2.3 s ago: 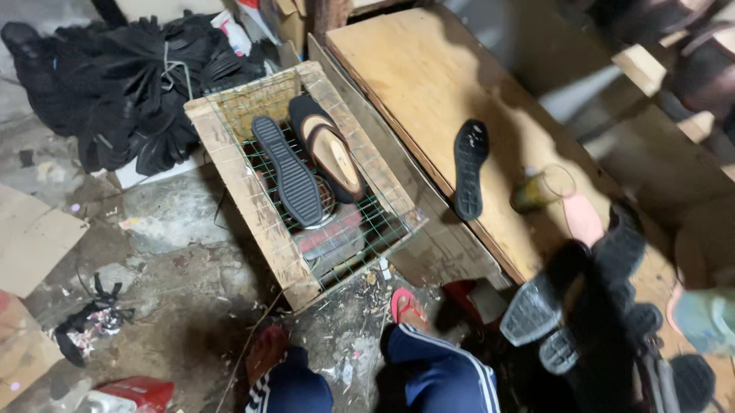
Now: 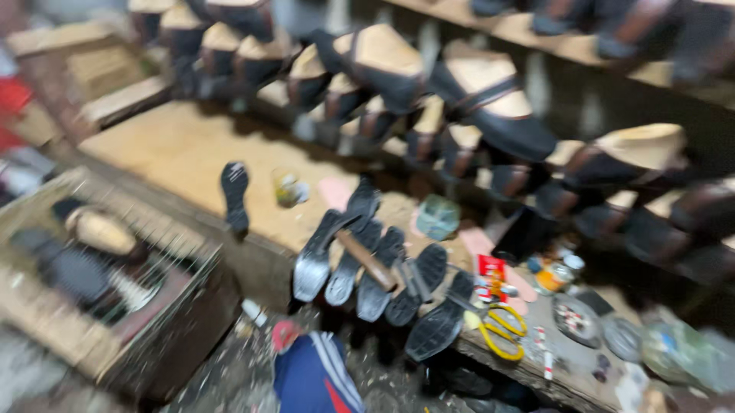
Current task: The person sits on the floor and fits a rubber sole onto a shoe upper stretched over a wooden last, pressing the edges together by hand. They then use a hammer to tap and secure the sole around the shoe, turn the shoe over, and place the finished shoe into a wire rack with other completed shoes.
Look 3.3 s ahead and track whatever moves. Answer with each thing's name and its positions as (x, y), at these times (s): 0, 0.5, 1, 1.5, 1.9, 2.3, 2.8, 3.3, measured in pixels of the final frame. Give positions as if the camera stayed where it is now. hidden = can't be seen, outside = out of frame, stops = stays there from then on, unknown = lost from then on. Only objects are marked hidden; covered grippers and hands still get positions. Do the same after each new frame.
black shoe with brown strap and pink underside on a wooden last: hidden hidden hidden outside (185, 412) (189, 409) (230, 362) (207, 347)

